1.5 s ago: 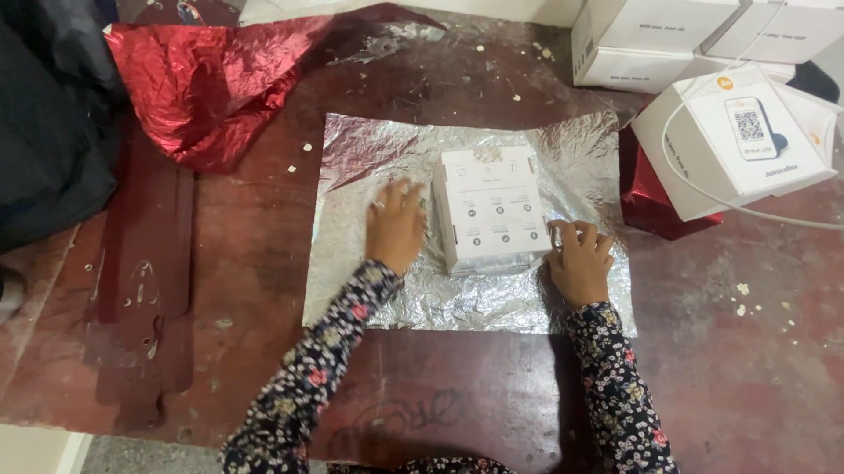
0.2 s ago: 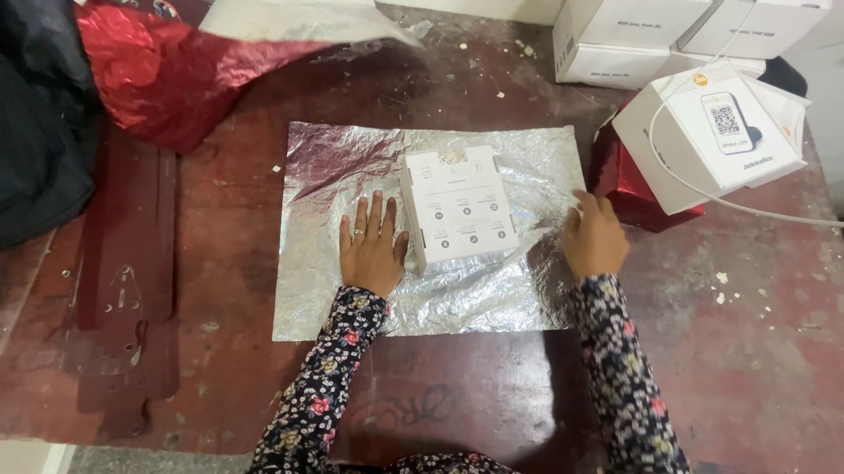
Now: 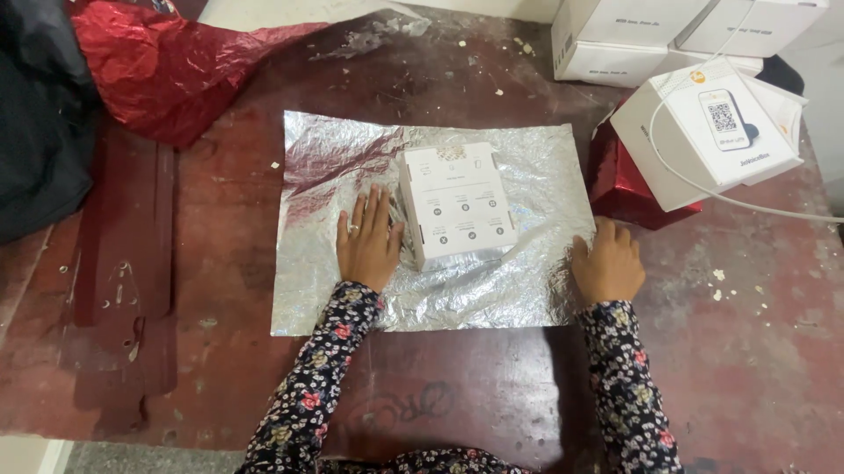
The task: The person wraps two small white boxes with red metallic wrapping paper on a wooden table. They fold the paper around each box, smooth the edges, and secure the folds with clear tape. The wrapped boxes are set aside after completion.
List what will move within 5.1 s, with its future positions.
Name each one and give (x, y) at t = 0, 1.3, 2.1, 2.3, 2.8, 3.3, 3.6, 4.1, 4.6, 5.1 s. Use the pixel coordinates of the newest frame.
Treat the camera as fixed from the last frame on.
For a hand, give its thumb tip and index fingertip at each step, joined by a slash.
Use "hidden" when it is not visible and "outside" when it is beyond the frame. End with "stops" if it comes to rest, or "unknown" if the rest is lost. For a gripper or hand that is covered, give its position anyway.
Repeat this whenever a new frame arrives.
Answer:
small white box with printed icons: (458, 203) (482, 214) (471, 216) (471, 216) (471, 216) (471, 216) (471, 216) (466, 209) (477, 212) (488, 209)
red and silver wrapping paper sheet: (433, 226) (461, 234) (429, 242) (432, 237) (435, 228) (435, 226) (434, 228) (441, 228) (466, 227) (466, 241)
left hand: (400, 224)/(382, 189) (461, 231)/(431, 173) (574, 162)/(527, 97) (542, 129)/(527, 75) (476, 149)/(487, 121) (493, 217)/(502, 202) (492, 215)/(499, 200) (501, 207)/(505, 190) (503, 197)/(508, 180) (461, 206)/(459, 181)
right hand: (577, 240)/(599, 221) (596, 249)/(590, 225) (471, 260)/(509, 221) (472, 272)/(506, 220) (476, 290)/(484, 243) (471, 334)/(463, 298) (490, 342)/(521, 308) (579, 298)/(580, 285) (480, 278)/(515, 217) (517, 237)/(530, 196)

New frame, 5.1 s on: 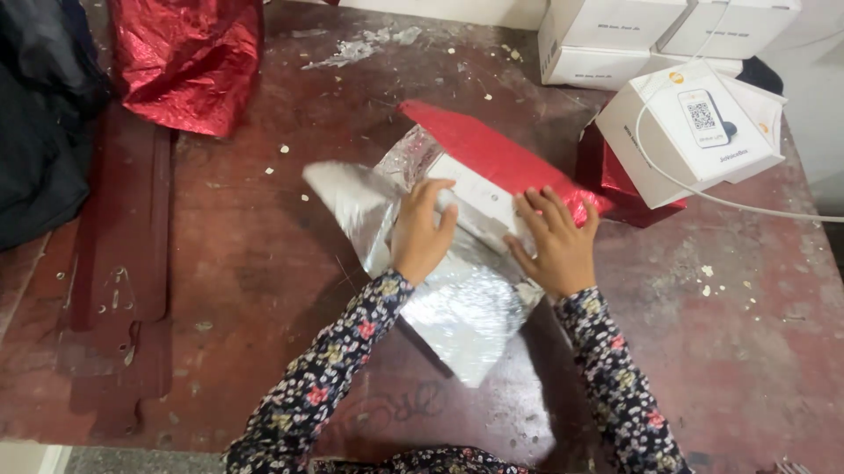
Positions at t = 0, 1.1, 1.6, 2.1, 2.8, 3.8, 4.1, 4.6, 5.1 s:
small white box with printed icons: (477, 208) (488, 202) (491, 198) (494, 205) stops
red and silver wrapping paper sheet: (455, 237) (474, 218) (482, 202) (480, 212) (479, 219) (480, 235) stops
crumpled red and silver wrapping paper sheet: (187, 63) (271, 71) (379, 115) stops
left hand: (452, 207)/(450, 182) (376, 137)/(355, 107) (412, 116)/(395, 91) (501, 210)/(509, 156) (478, 222)/(497, 177) stops
right hand: (509, 237)/(521, 196) (526, 232)/(527, 189) (532, 234)/(531, 189) (530, 234)/(525, 191) (597, 192)/(603, 177) (676, 382)/(672, 366) (657, 429)/(655, 414) (653, 459)/(667, 445) (652, 453)/(666, 446)

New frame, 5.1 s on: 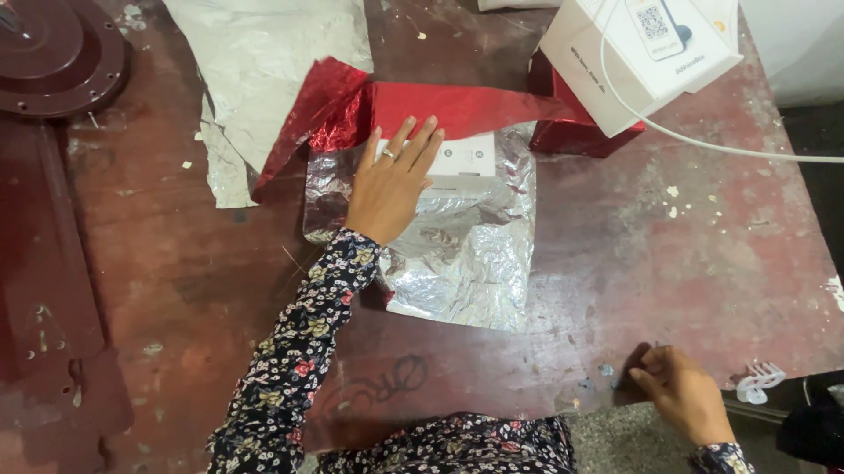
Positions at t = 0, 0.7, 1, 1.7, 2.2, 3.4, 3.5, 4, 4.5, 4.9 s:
red and silver wrapping paper sheet: (433, 198) (434, 198) (432, 202) (425, 202) (422, 192) (425, 195) (426, 194) (416, 207) stops
crumpled red and silver wrapping paper sheet: (270, 86) (270, 86) (270, 86) (270, 86) (270, 86) (270, 86) (270, 86) (268, 60) (149, 78) (149, 78)
small dark piece of tape: hidden hidden (605, 318) (448, 138) (446, 137) (437, 137) (438, 134) (433, 135) stops
left hand: (430, 182)/(437, 131) (432, 182)/(439, 130) (433, 181)/(440, 128) (432, 177)/(425, 115) (432, 177)/(432, 121) (433, 175)/(428, 127) (432, 176)/(429, 125) (369, 124)/(347, 85) (422, 341)/(442, 264) (413, 349)/(431, 294)
right hand: (635, 372)/(648, 363) (644, 374)/(645, 364) (610, 335)/(608, 323) (459, 130)/(464, 144) (457, 133)/(464, 138) (463, 151)/(446, 128) (464, 153)/(444, 132) (460, 157)/(443, 131) (476, 224)/(476, 195) (464, 258)/(462, 226)

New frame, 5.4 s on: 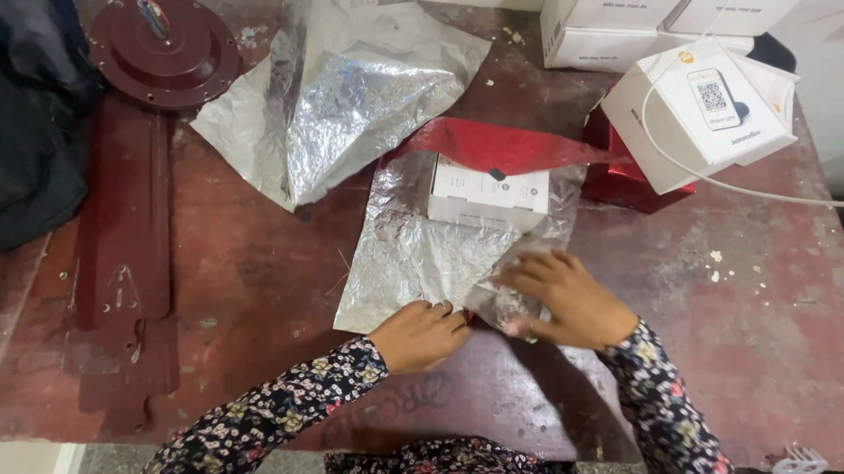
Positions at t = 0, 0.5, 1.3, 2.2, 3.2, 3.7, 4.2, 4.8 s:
red and silver wrapping paper sheet: (468, 230) (484, 208) (477, 207) (474, 206) (492, 206) (484, 207) stops
left hand: (443, 348)/(451, 333) (463, 248)/(476, 232) (465, 180)/(479, 166) (471, 162)/(464, 162) (481, 161)/(467, 162) (474, 159)/(464, 163) (476, 157)/(464, 164) (474, 158)/(456, 155)
right hand: (507, 327)/(496, 272) (548, 310)/(552, 210) (568, 195)/(543, 167) (638, 202)/(644, 189) (622, 190)/(622, 186) (622, 174)/(623, 172) (601, 227)/(602, 225) (491, 218)/(491, 187)

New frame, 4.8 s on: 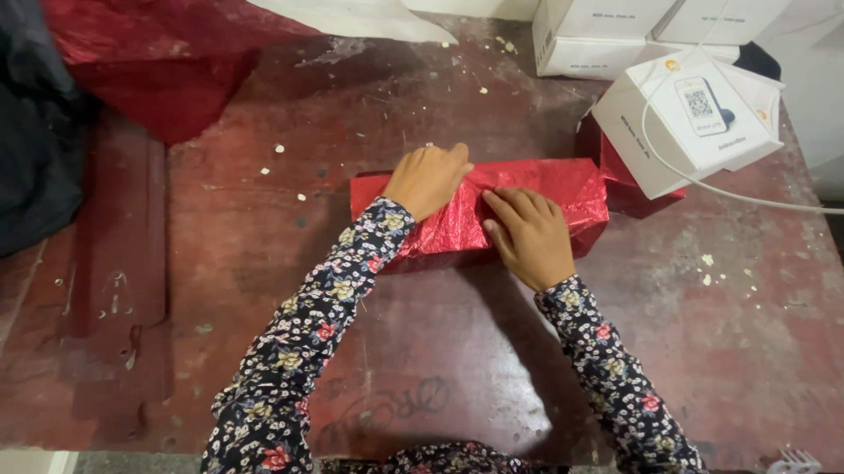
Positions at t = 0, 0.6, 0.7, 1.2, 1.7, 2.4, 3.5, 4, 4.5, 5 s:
red and silver wrapping paper sheet: (477, 213) (474, 214) (476, 214) (474, 210) (471, 212) (475, 210) (466, 211) (466, 211) (459, 215) (455, 214)
left hand: (470, 164)/(452, 161) (376, 187)/(363, 193) (364, 187)/(351, 186) (476, 207)/(483, 185) (471, 208)/(479, 185) (469, 209)/(481, 181) (474, 204)/(479, 178) (479, 206)/(481, 178) (477, 204)/(478, 180) (474, 205)/(473, 182)
right hand: (486, 222)/(486, 192) (486, 225)/(486, 192) (486, 225)/(487, 192) (494, 221)/(487, 191) (589, 172)/(600, 160) (621, 169)/(611, 166) (582, 203)/(570, 200) (617, 194)/(554, 207) (578, 214)/(576, 204) (689, 352)/(687, 340)

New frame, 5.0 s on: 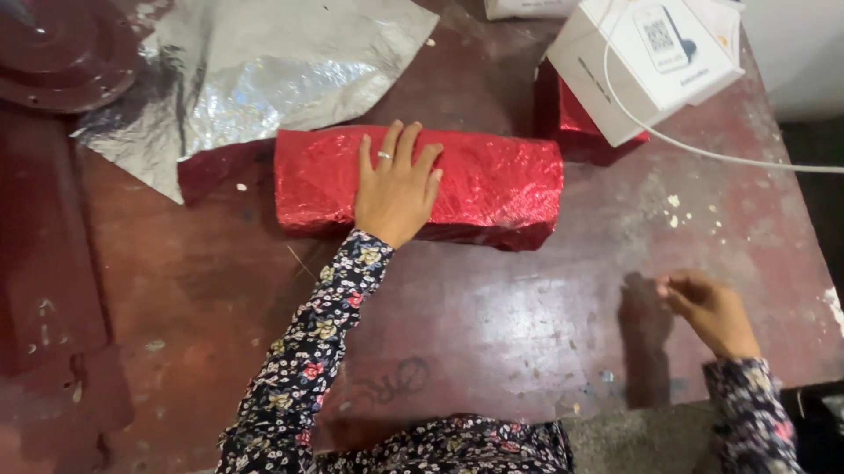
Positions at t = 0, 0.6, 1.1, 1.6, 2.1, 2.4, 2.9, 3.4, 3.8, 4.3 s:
small dark piece of tape: hidden hidden hidden hidden (475, 166) (450, 141) (446, 137) (443, 141) (443, 135) (448, 135)
left hand: (438, 172)/(434, 147) (438, 172)/(435, 148) (437, 171)/(434, 145) (439, 170)/(434, 144) (445, 172)/(427, 124) (446, 172)/(423, 124) (443, 172)/(426, 128) (444, 173)/(426, 131) (445, 172)/(429, 136) (444, 172)/(426, 141)
right hand: (664, 292)/(661, 280) (639, 377)/(646, 363) (610, 375)/(622, 370) (611, 375)/(618, 371) (484, 164)/(487, 154) (454, 141)/(463, 132) (449, 138)/(455, 131) (479, 147)/(452, 132) (451, 133)/(446, 125) (450, 129)/(456, 123)

